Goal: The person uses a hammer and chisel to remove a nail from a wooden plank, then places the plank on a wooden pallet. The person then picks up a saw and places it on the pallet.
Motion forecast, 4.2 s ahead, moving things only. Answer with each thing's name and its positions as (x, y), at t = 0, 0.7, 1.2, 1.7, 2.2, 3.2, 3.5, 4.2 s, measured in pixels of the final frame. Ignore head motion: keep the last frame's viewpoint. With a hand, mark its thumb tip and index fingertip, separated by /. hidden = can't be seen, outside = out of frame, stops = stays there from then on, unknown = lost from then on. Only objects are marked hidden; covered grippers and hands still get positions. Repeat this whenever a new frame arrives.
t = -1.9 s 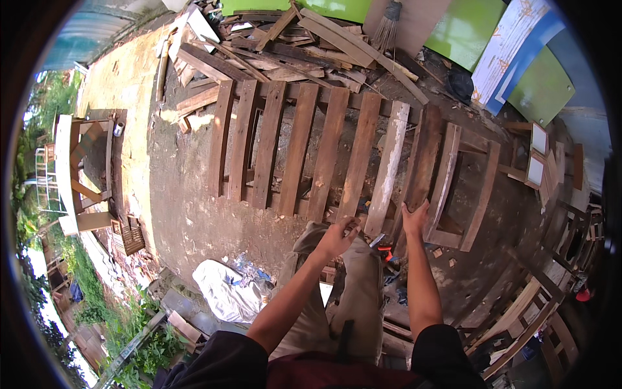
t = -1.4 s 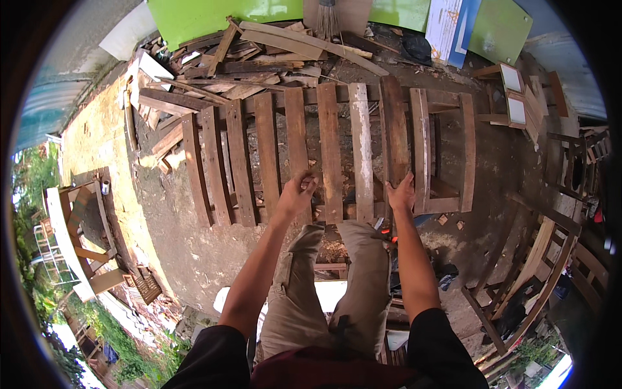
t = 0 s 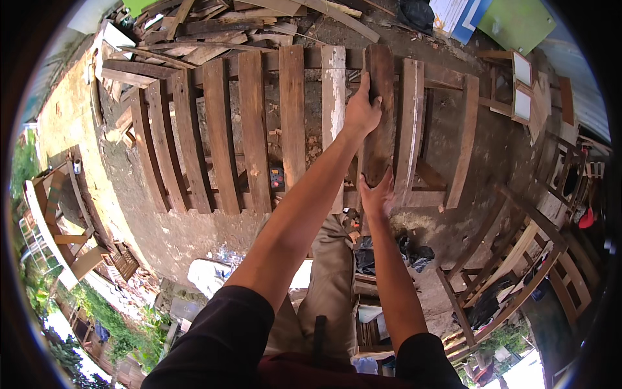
dark brown wooden plank: (380, 115) (374, 114) (366, 115) (370, 131) (375, 151) (367, 155) stops
left hand: (382, 99)/(363, 74) (374, 96)/(360, 71) (367, 94)/(352, 69) (367, 95)/(348, 64) (363, 190)/(392, 176) (346, 184)/(373, 178) (344, 185)/(371, 178) (342, 179)/(370, 177)
right hand: (362, 176)/(391, 164) (357, 176)/(386, 166) (348, 180)/(385, 164) (350, 207)/(383, 203) (346, 233)/(347, 235) (355, 210)/(353, 208) stops

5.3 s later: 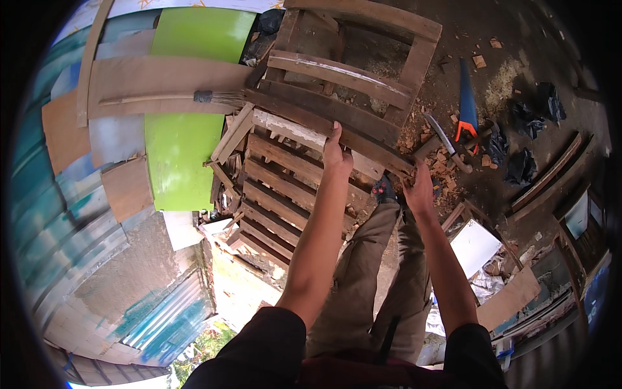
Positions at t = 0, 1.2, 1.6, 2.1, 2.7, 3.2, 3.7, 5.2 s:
dark brown wooden plank: (328, 128) (349, 118) (443, 169) (428, 170) (452, 168) (366, 151) (325, 123) (331, 121)
left hand: (332, 122)/(337, 122) (373, 133)/(358, 123) (396, 212)/(378, 185) (385, 215)/(369, 183) (388, 234)/(385, 194) (343, 154)/(359, 135) (311, 124)/(330, 113) (274, 82)/(269, 86)
right hand: (402, 178)/(412, 155) (450, 170)/(448, 162) (434, 197)/(447, 156) (422, 206)/(439, 173) (472, 171)/(473, 155) (434, 196)/(449, 177) (397, 172)/(408, 144) (396, 146)/(409, 148)

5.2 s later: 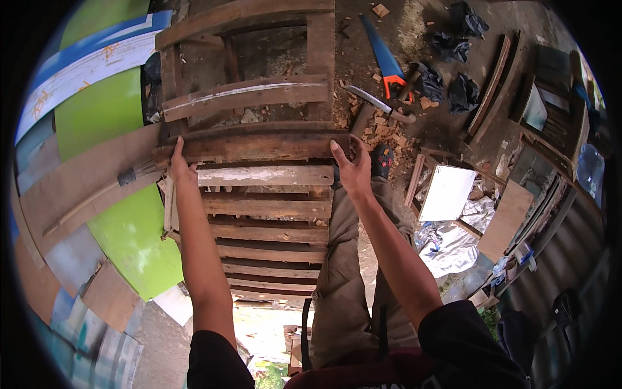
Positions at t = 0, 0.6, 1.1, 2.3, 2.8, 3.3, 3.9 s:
dark brown wooden plank: (256, 148) (253, 138) (252, 139) (264, 144) (277, 139) (271, 145) (256, 146)
hand saw with orange handle: (386, 60) (386, 60) (386, 60) (386, 60) (386, 62) (382, 92) (397, 138)
left hand: (181, 136)/(180, 140) (189, 133)/(181, 150) (187, 131)/(179, 149) (301, 119)/(299, 118) (302, 124)/(304, 125) (307, 123)/(306, 125) (323, 123)/(312, 125)
right hand: (334, 142)/(347, 136) (347, 138)/(352, 136) (348, 135)/(352, 133) (387, 124)/(389, 121) (387, 98)/(390, 91) (377, 107)/(382, 101) (386, 205)/(382, 209)

